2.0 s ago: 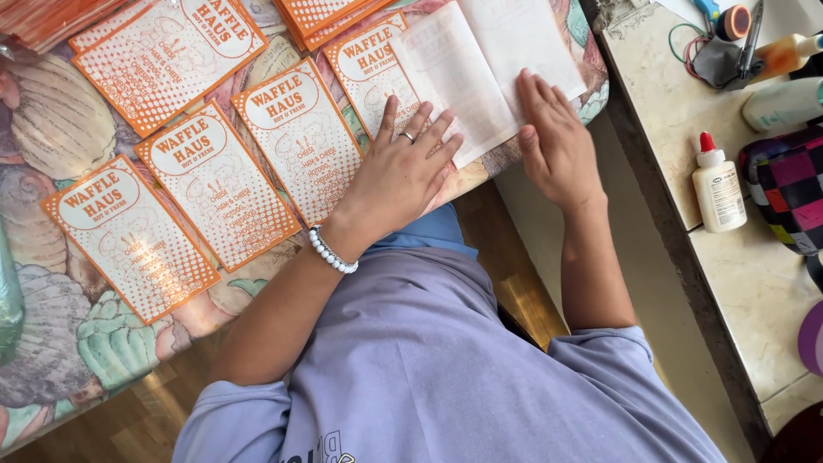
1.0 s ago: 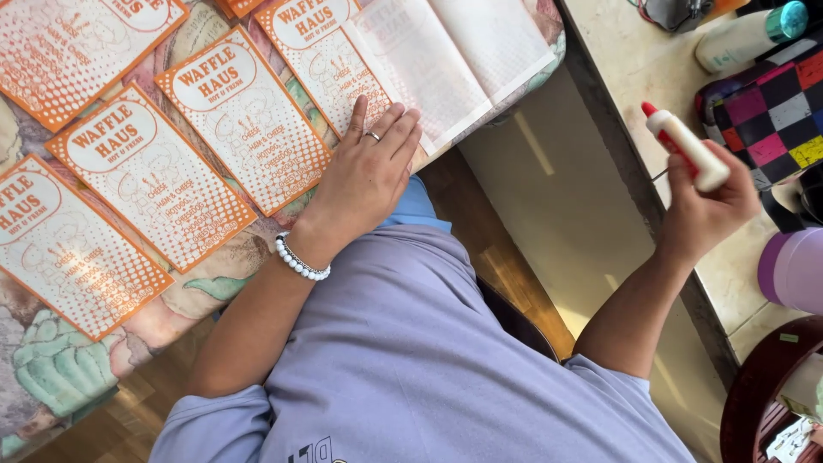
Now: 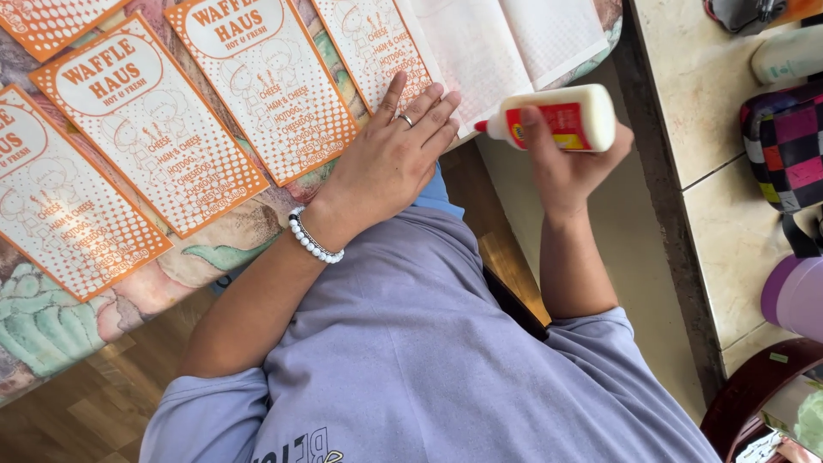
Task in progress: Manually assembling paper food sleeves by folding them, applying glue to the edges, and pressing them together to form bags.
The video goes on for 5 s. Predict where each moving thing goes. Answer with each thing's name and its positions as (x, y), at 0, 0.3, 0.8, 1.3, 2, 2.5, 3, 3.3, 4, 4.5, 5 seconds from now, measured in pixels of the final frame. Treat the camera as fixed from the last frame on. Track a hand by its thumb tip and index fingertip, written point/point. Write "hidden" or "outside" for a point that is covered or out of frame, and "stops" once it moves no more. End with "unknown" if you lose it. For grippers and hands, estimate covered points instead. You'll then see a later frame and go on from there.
white glue bottle with red tip: (553, 121) (583, 96) (594, 84) (587, 90) (638, 57) (675, 66) (678, 83) (667, 81) (555, 94) (575, 76) (561, 76)
orange and white Waffle Haus paper sleeve: (511, 39) (511, 39) (511, 39) (511, 39) (511, 39) (510, 24) (492, 24) (465, 16) (459, 36) stops
left hand: (436, 152)/(457, 121) (436, 150)/(454, 122) (436, 149)/(454, 119) (437, 147)/(455, 120) (438, 145)/(454, 122) (419, 44)/(454, 22) (422, 60)/(446, 30) (474, 106)/(449, 44) (437, 100)/(450, 65) (426, 118)/(445, 65) (425, 121)/(444, 65)
right hand: (524, 111)/(574, 128) (558, 86)/(605, 103) (575, 74)/(620, 94) (568, 77)/(599, 93) (631, 38)/(659, 54) (690, 58)/(654, 55) (671, 74)/(655, 72) (657, 72)/(646, 73) (516, 91)/(528, 94) (540, 73)/(558, 79) (533, 74)/(560, 76)

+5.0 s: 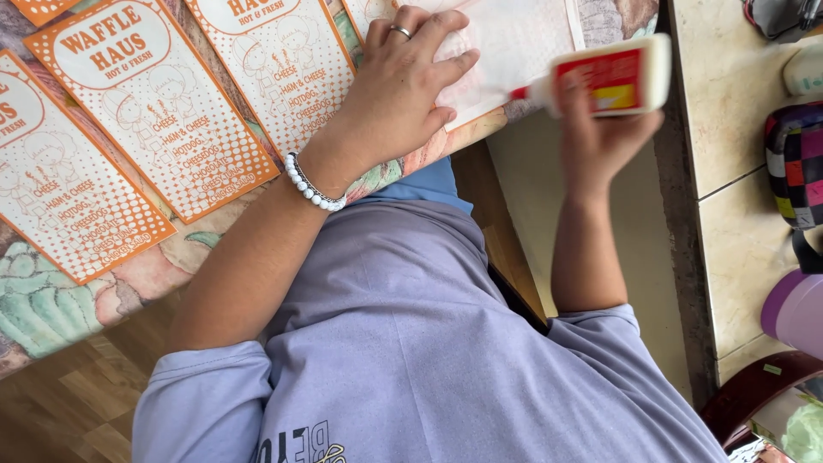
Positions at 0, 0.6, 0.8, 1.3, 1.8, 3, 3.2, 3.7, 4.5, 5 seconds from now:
white glue bottle with red tip: (602, 81) (652, 60) (646, 64) (765, 72) (778, 141) (728, 163) (704, 155) (757, 130) (737, 124) (737, 124)
orange and white Waffle Haus paper sleeve: (492, 32) (492, 32) (492, 32) (492, 32) (495, 25) (483, 68) (489, 79) (557, 89) (518, 87) (498, 99)
left hand: (449, 116)/(475, 58) (451, 118)/(476, 58) (450, 117)/(475, 56) (473, 74)/(488, 22) outside (526, 2)/outside (489, 0)/outside (593, 63)/(575, 31) (524, 6)/outside (455, 82)/(415, 30)
right hand: (568, 74)/(595, 79) (622, 46)/(638, 56) (619, 50)/(635, 63) (767, 64)/(767, 80) (783, 134)/(757, 138) (718, 161)/(730, 150) (727, 131)/(767, 131) (775, 103)/(803, 125) (556, 163)/(662, 63) (553, 119)/(668, 29)

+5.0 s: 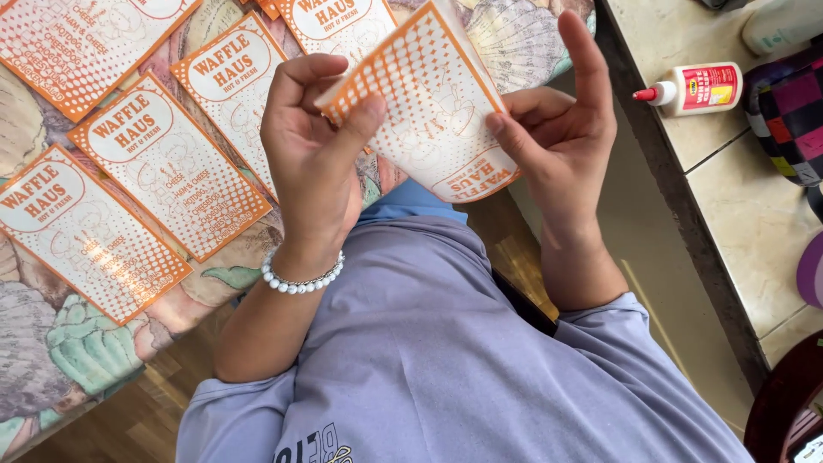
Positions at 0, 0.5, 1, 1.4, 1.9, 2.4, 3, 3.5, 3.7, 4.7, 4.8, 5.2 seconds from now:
orange and white Waffle Haus paper sleeve: (431, 109) (423, 128) (379, 160) (371, 168) (327, 190) (257, 178) (289, 181) (284, 180) (279, 182) (296, 156) (293, 155) (328, 128)
left hand: (378, 101)/(338, 67) (403, 123)/(389, 119) (360, 156)/(348, 146) (351, 158)/(344, 149) (332, 160)/(328, 154) (272, 157)/(273, 155) (294, 129)/(291, 132) (287, 134)/(288, 136) (291, 136)/(290, 139) (355, 118)/(352, 126) (339, 116)/(332, 123) (326, 115)/(324, 117)
right hand: (489, 118)/(570, 22) (468, 130)/outside (415, 112)/(449, 25) (427, 99)/(448, 47) (403, 123)/(434, 15) (403, 138)/outside (451, 103)/outside (459, 83)/(504, 4) (463, 80)/(494, 17) (370, 107)/(385, 101) (437, 62)/(443, 65) (457, 88)/outside

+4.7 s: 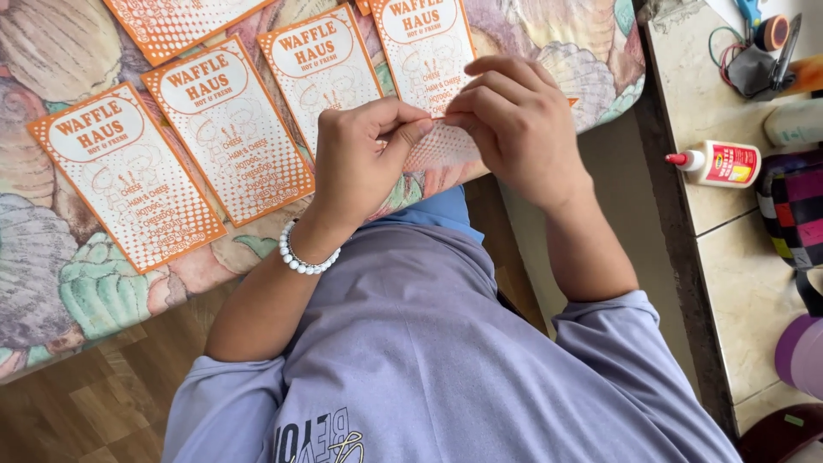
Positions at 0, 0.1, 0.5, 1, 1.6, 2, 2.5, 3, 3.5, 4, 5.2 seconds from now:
white glue bottle with red tip: (720, 163) (720, 163) (720, 163) (720, 163) (720, 163) (720, 163) (720, 163) (720, 163) (716, 153) (596, 159) (570, 139)
orange and white Waffle Haus paper sleeve: (463, 136) (465, 136) (462, 121) (472, 134) (568, 58) (589, 85) stops
orange and white Waffle Haus paper sleeve: (430, 58) (430, 58) (430, 58) (430, 58) (430, 58) (435, 50) (513, 59) (523, 61) (500, 91) stops
left hand: (432, 120)/(426, 127) (417, 115)/(409, 120) (403, 112)/(400, 113) (400, 115)/(395, 120) (510, 139)/(491, 89) (479, 127)/(467, 136) (495, 125)/(488, 86) (451, 127)/(477, 104) (451, 150)/(466, 125) (455, 152)/(463, 112) (455, 162)/(462, 112)
right hand: (447, 113)/(460, 111) (511, 87)/(517, 91) (526, 113)/(577, 19) (535, 77)/(574, 31) (567, 86)/(624, 20) (588, 51)/(617, 24) (538, 104)/(588, 57) (607, 81)/(639, 48) (737, 138)/(776, 169) (594, 163)/(641, 137) (550, 133)/(585, 141)

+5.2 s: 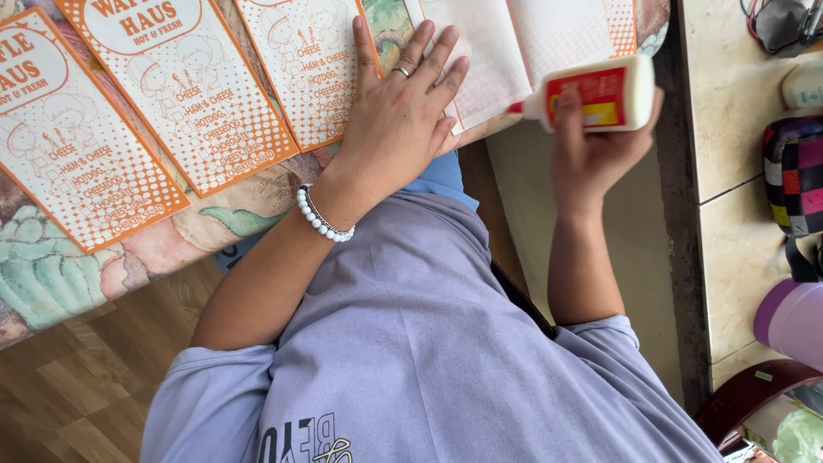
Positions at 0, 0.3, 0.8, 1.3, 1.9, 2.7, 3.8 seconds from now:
white glue bottle with red tip: (592, 98) (528, 120) (535, 116) (575, 104) (663, 85) (576, 95) (515, 98)
orange and white Waffle Haus paper sleeve: (514, 39) (514, 39) (514, 39) (514, 39) (526, 46) (478, 33) (470, 39)
left hand: (457, 121)/(467, 62) (455, 120)/(467, 61) (454, 119)/(467, 60) (456, 119)/(469, 59) (460, 92)/(466, 54) (449, 92)/(451, 41) (418, 119)/(430, 63)
right hand: (567, 90)/(606, 100) (514, 114)/(555, 115) (525, 110)/(565, 112) (561, 92)/(598, 103) (660, 76)/(676, 75) (551, 82)/(591, 79) (497, 90)/(534, 82)

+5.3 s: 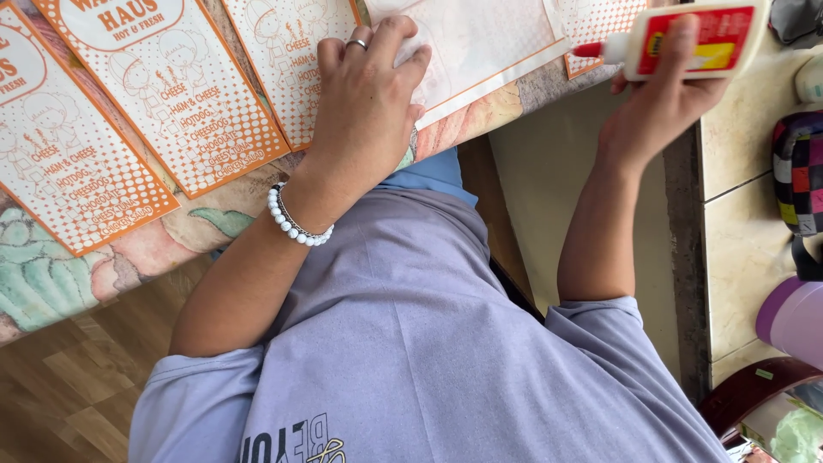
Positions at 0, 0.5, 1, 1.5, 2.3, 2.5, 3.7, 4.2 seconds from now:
white glue bottle with red tip: (684, 41) (789, 155) (755, 160) stops
orange and white Waffle Haus paper sleeve: (469, 32) (469, 32) (463, 13) (508, 69) (528, 140) (508, 141) (300, 156) (343, 136)
right hand: (688, 29)/(708, 27) (794, 148)/outside (793, 169)/(802, 180) (807, 185)/outside (541, 128)/(553, 106) (512, 130)/(553, 79) (411, 144)/outside (436, 89)/outside

